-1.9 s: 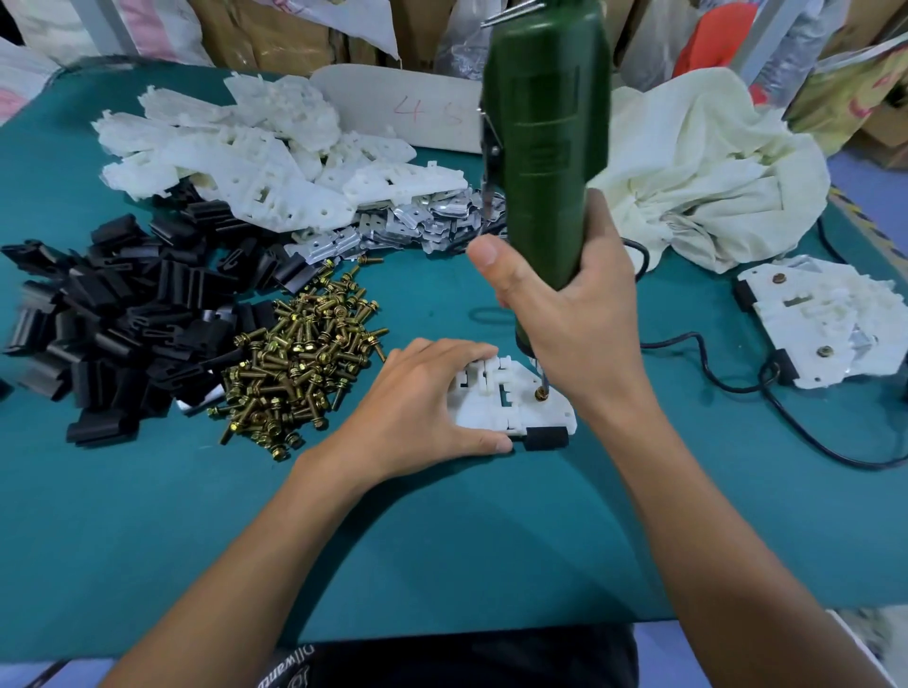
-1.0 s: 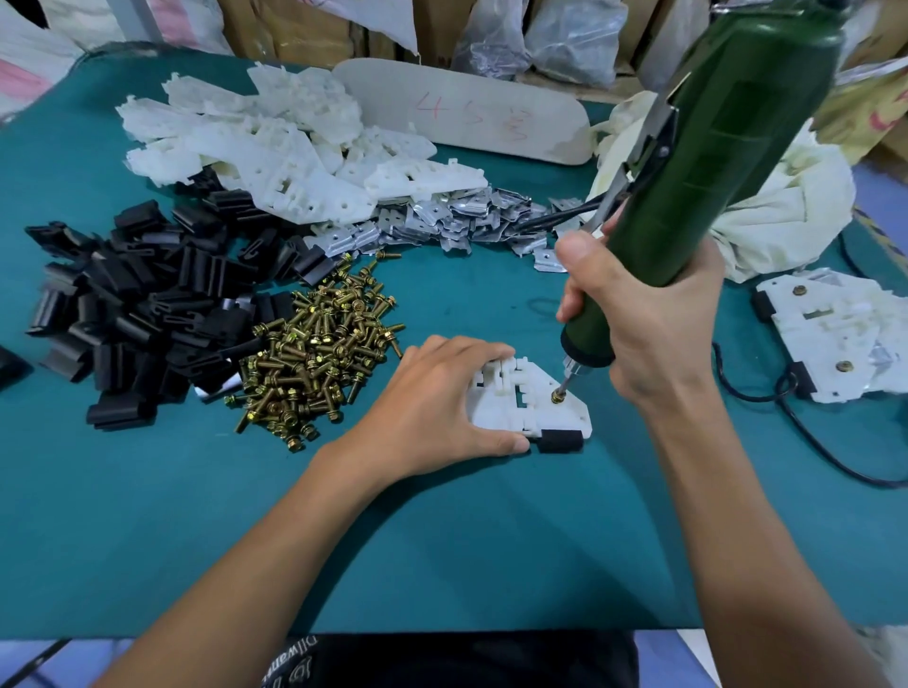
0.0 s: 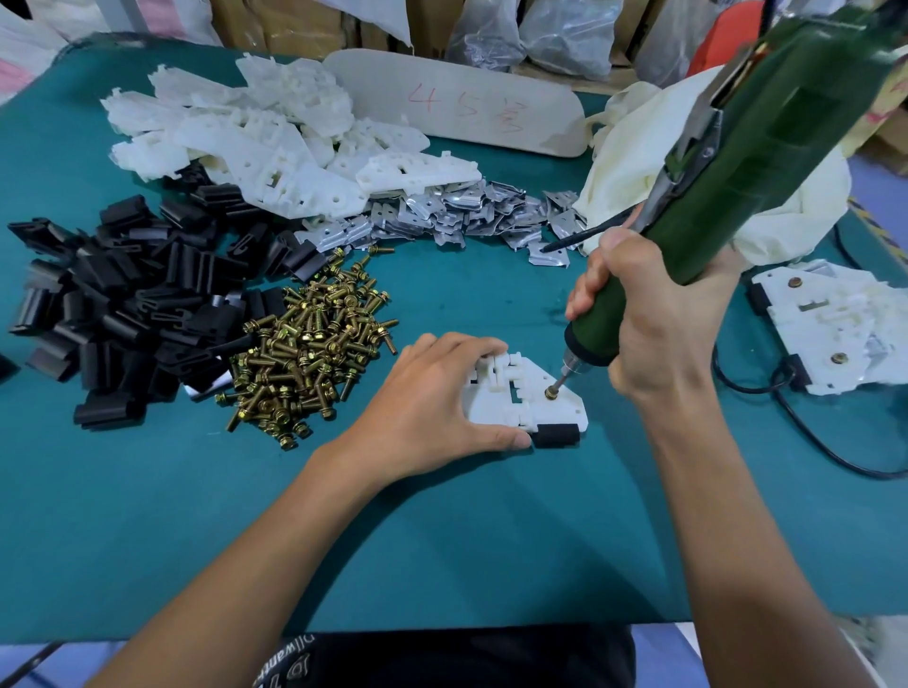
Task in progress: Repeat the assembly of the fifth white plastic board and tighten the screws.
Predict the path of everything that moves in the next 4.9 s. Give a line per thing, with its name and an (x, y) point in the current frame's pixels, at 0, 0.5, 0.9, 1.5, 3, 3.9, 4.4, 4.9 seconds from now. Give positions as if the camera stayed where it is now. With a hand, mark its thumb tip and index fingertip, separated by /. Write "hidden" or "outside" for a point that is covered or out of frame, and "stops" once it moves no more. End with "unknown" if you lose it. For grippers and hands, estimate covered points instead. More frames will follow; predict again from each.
green electric screwdriver: (714, 192) (722, 197) (713, 187) (772, 201) (769, 188) (745, 183) stops
left hand: (533, 441)/(506, 343) (531, 438)/(503, 342) (531, 440)/(505, 341) (529, 419)/(480, 344) (561, 433)/(514, 350) stops
right hand: (601, 234)/(612, 261) (616, 200)/(625, 230) (604, 214)/(614, 240) (669, 190)/(670, 221) (643, 198)/(656, 228) (636, 207)/(637, 228) (634, 207)/(640, 231) (636, 202)/(646, 227)

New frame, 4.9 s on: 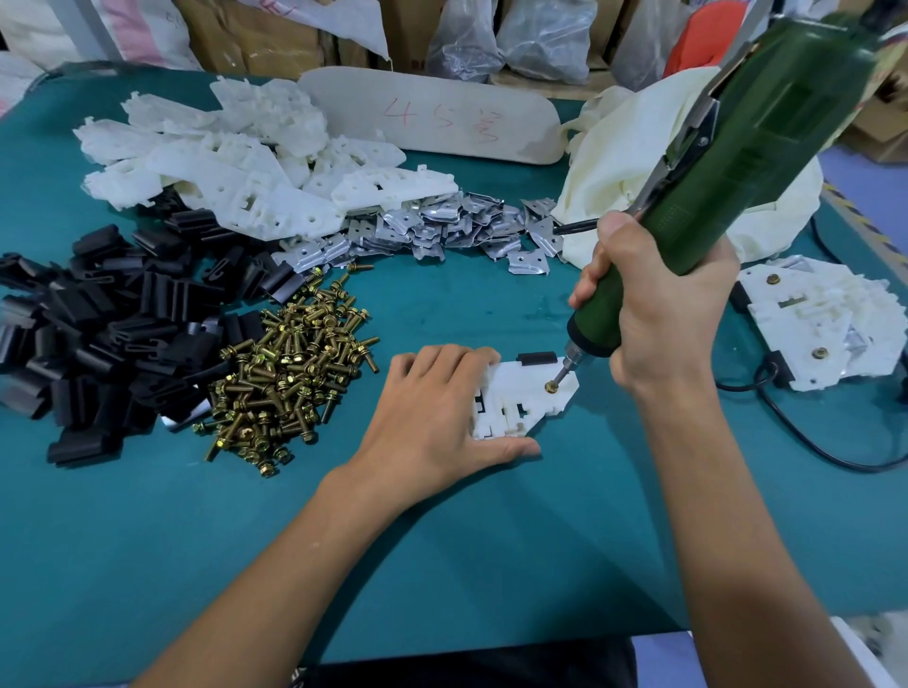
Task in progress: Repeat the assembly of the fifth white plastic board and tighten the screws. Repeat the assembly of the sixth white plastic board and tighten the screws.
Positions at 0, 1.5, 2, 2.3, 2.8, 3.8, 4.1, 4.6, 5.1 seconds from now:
green electric screwdriver: (705, 192) (621, 382) stops
white plastic board with clips and screws: (498, 400) (503, 359) (802, 304) (806, 308) (789, 316) (773, 319) stops
left hand: (541, 444)/(496, 361) (489, 363)/(482, 324) (481, 355)/(493, 351) (487, 362)/(496, 366) (490, 364)/(495, 376) (484, 358)/(489, 361) (362, 190)/(371, 181) (229, 163)/(195, 147) (251, 170)/(222, 167)
right hand: (602, 213)/(614, 237) (546, 372)/(534, 346) (833, 277)/(850, 278) (822, 301)/(834, 299) (795, 316)/(837, 286) (505, 342)/(506, 321) (488, 343)/(490, 323) (481, 342)/(481, 320) (480, 344)/(477, 330)

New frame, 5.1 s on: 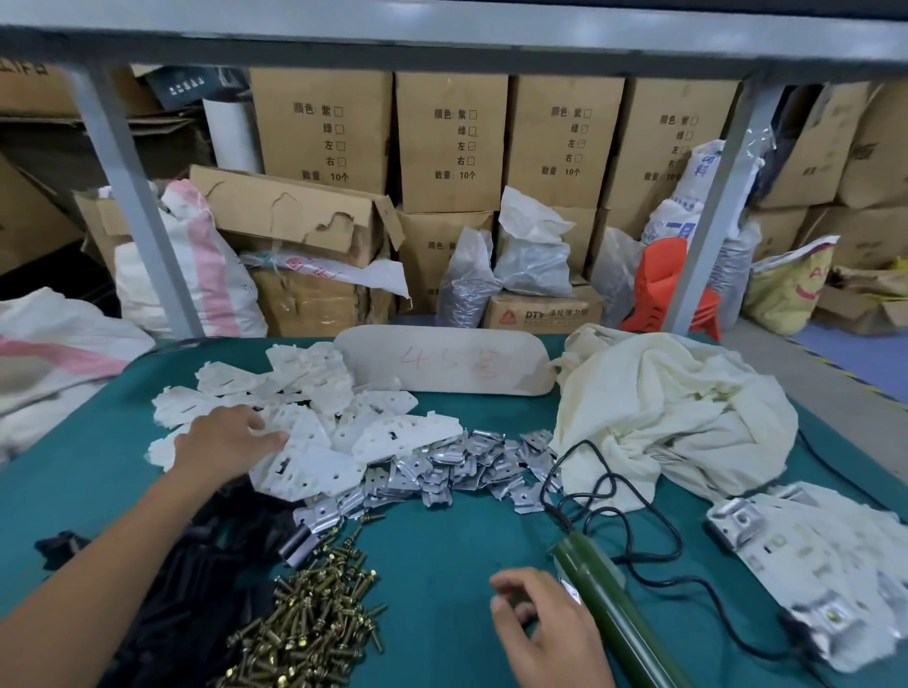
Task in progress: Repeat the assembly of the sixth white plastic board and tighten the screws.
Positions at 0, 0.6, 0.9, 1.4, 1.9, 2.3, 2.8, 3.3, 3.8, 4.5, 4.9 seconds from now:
white plastic board: (298, 458) (290, 452) (367, 495) (476, 686) outside outside outside outside outside outside outside
black plastic clip: hidden hidden hidden hidden hidden (296, 541) (295, 528) (503, 596) (505, 612) (497, 604) (487, 613)
black plastic clip: hidden hidden hidden hidden hidden hidden (279, 535) (466, 610) (431, 576) stops
left hand: (286, 432)/(263, 429) (276, 410)/(272, 412) (330, 442)/(322, 434) outside (394, 620)/(395, 613) (286, 550)/(305, 498) (283, 543)/(317, 500) (499, 627)/(516, 565) (491, 643)/(441, 599) (497, 663)/(455, 595) (491, 643)/(461, 598)
right hand: (489, 608)/(484, 598) (495, 605)/(490, 599) (495, 592)/(488, 592) (490, 606)/(486, 570) (485, 620)/(485, 583) (486, 616)/(484, 600) (489, 615)/(484, 605) (508, 586)/(483, 596) (517, 593)/(507, 572) (507, 596)/(497, 578) (491, 578)/(489, 557)

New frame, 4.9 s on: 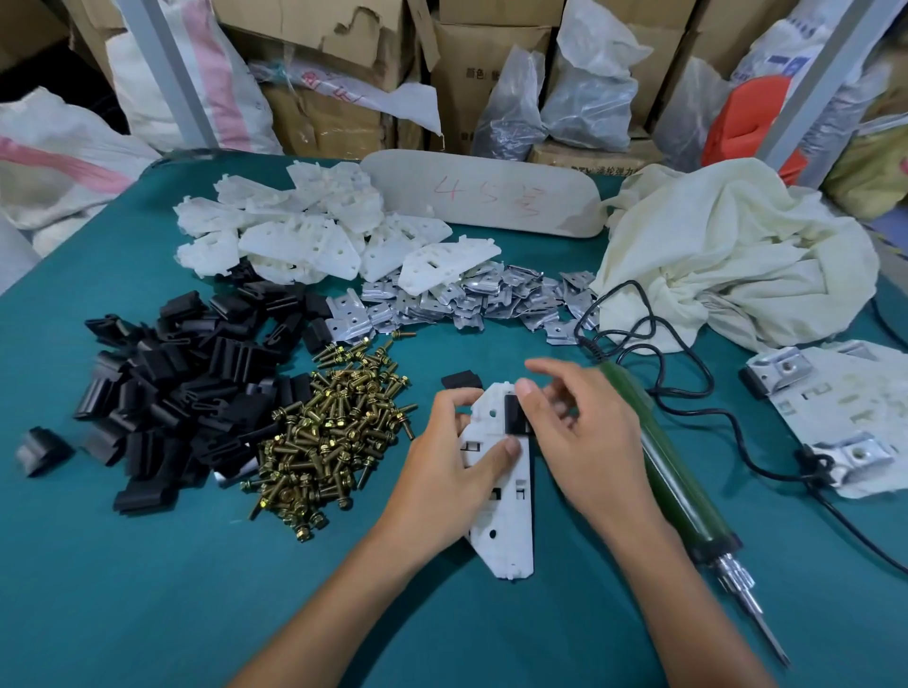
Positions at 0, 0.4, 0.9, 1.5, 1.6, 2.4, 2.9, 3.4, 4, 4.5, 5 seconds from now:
white plastic board: (499, 482) (499, 490) (491, 471) (484, 464) (486, 466) (510, 483) (510, 488) (502, 493) (504, 492) (505, 494) (504, 478)
black plastic clip: (516, 414) (524, 419) (511, 399) (501, 392) (502, 393) (530, 419) (527, 422) (529, 424) (530, 426) (523, 421) (536, 405)
black plastic clip: (461, 382) (496, 408) (558, 457) (530, 518) (522, 517) (529, 539) (536, 539) (537, 538) (540, 537) (548, 534) (539, 536)
silver metal bracket: hidden hidden hidden hidden hidden hidden (548, 291) (518, 405) (496, 412) (499, 416) (510, 405)
left hand: (518, 439)/(491, 401) (521, 445)/(493, 399) (506, 427)/(475, 384) (493, 421)/(466, 381) (494, 422)/(465, 379) (524, 442)/(494, 396) (518, 437)/(495, 396) (513, 439)/(489, 380) (504, 436)/(483, 389) (505, 433)/(489, 388) (516, 437)/(490, 377)
right hand: (525, 385)/(524, 368) (437, 381)/(481, 371) (553, 487)/(548, 437) (534, 505)/(523, 483) (527, 504)/(525, 487) (555, 366)/(555, 354) (565, 290)/(548, 288) (534, 420)/(530, 385) (556, 395)/(544, 380) (551, 401)/(521, 392) (528, 408)/(535, 387)

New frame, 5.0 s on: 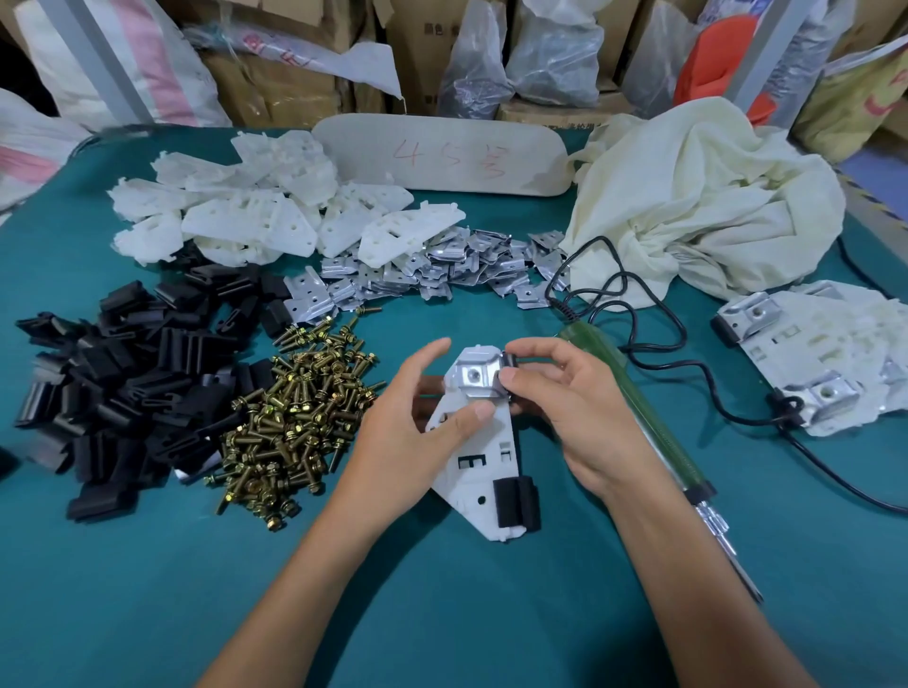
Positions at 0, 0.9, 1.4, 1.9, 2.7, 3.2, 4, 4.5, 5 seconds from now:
white plastic board: (478, 448) (475, 441) (476, 439) (476, 441) (477, 439) (477, 439) (477, 439) (483, 437) (479, 352)
black plastic clip: (508, 372) (511, 359) hidden hidden (518, 381) (518, 381) (518, 381) (514, 379) (523, 287)
black plastic clip: (516, 502) (507, 498) (512, 483) (510, 484) (510, 481) (510, 481) (516, 481) (520, 480) (530, 396)
silver metal bracket: (481, 374) (479, 368) (484, 374) (485, 373) (487, 374) (487, 374) (487, 374) (484, 375) (491, 279)
silver metal bracket: hidden hidden hidden hidden (436, 285) (424, 354) (472, 465) (488, 477) (498, 399)
left hand: (487, 407)/(457, 347) (461, 383)/(478, 412) (436, 295)/(438, 292) (424, 282)/(410, 285) (428, 277)/(419, 298) (427, 371)/(429, 325) (479, 486)/(473, 433) (502, 508)/(489, 450) (493, 420)/(479, 360)
right hand: (500, 376)/(506, 354) (499, 370)/(509, 343) (507, 362)/(505, 361) (513, 361)/(507, 363) (553, 344)/(552, 349) (547, 370)/(544, 373) (538, 468)/(515, 467) (519, 472)/(517, 466) (518, 399)/(533, 369)

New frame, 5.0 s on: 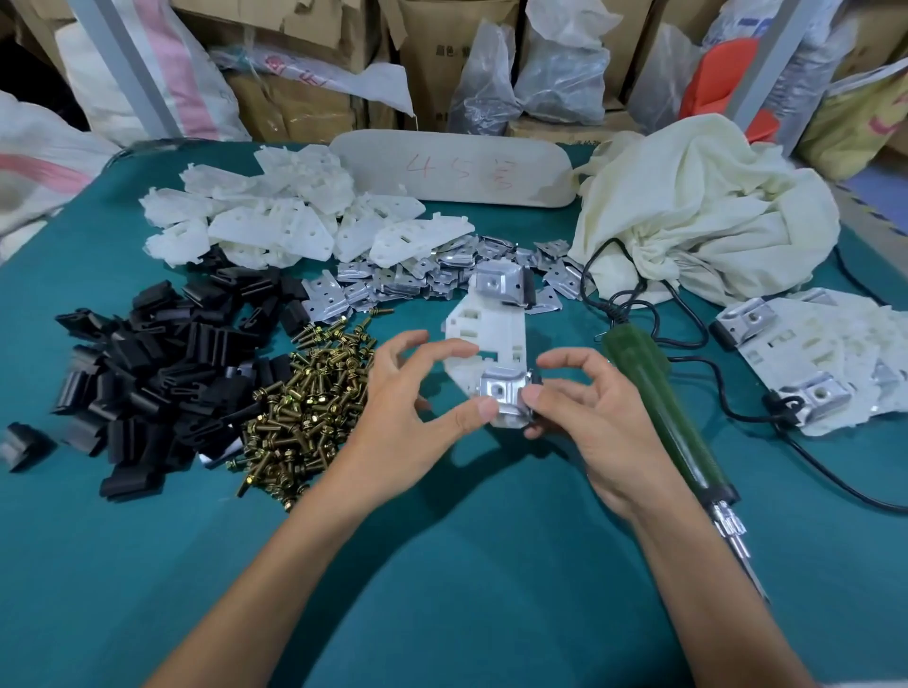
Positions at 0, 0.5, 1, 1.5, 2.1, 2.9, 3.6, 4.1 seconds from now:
white plastic board: (487, 348) (474, 357) (476, 357) (489, 355) (483, 374) (503, 447) (490, 449) (490, 449)
black plastic clip: (528, 288) (505, 295) (504, 294) (510, 290) (483, 307) (444, 484) stops
black plastic clip: (533, 390) (525, 396) (527, 393) (540, 389) (540, 401) (561, 486) stops
silver metal bracket: (498, 281) (480, 291) (479, 292) (487, 285) (456, 304) hidden hidden hidden
silver metal bracket: (504, 392) (497, 400) (500, 399) (517, 397) (520, 410) hidden hidden hidden
brass screw: hidden hidden hidden hidden hidden hidden (378, 353) (423, 353)
left hand: (498, 409)/(486, 354) (496, 422)/(469, 366) (494, 414)/(473, 365) (464, 408)/(451, 316) (437, 387)/(445, 357) (514, 394)/(506, 414) (360, 385)/(347, 390) (398, 348)/(407, 342)
right hand: (522, 393)/(537, 366) (521, 397)/(522, 370) (523, 398)/(526, 369) (532, 396)/(537, 361) (540, 397)/(539, 380) (588, 351)/(570, 357) (383, 350)/(375, 343) (430, 348)/(435, 349)

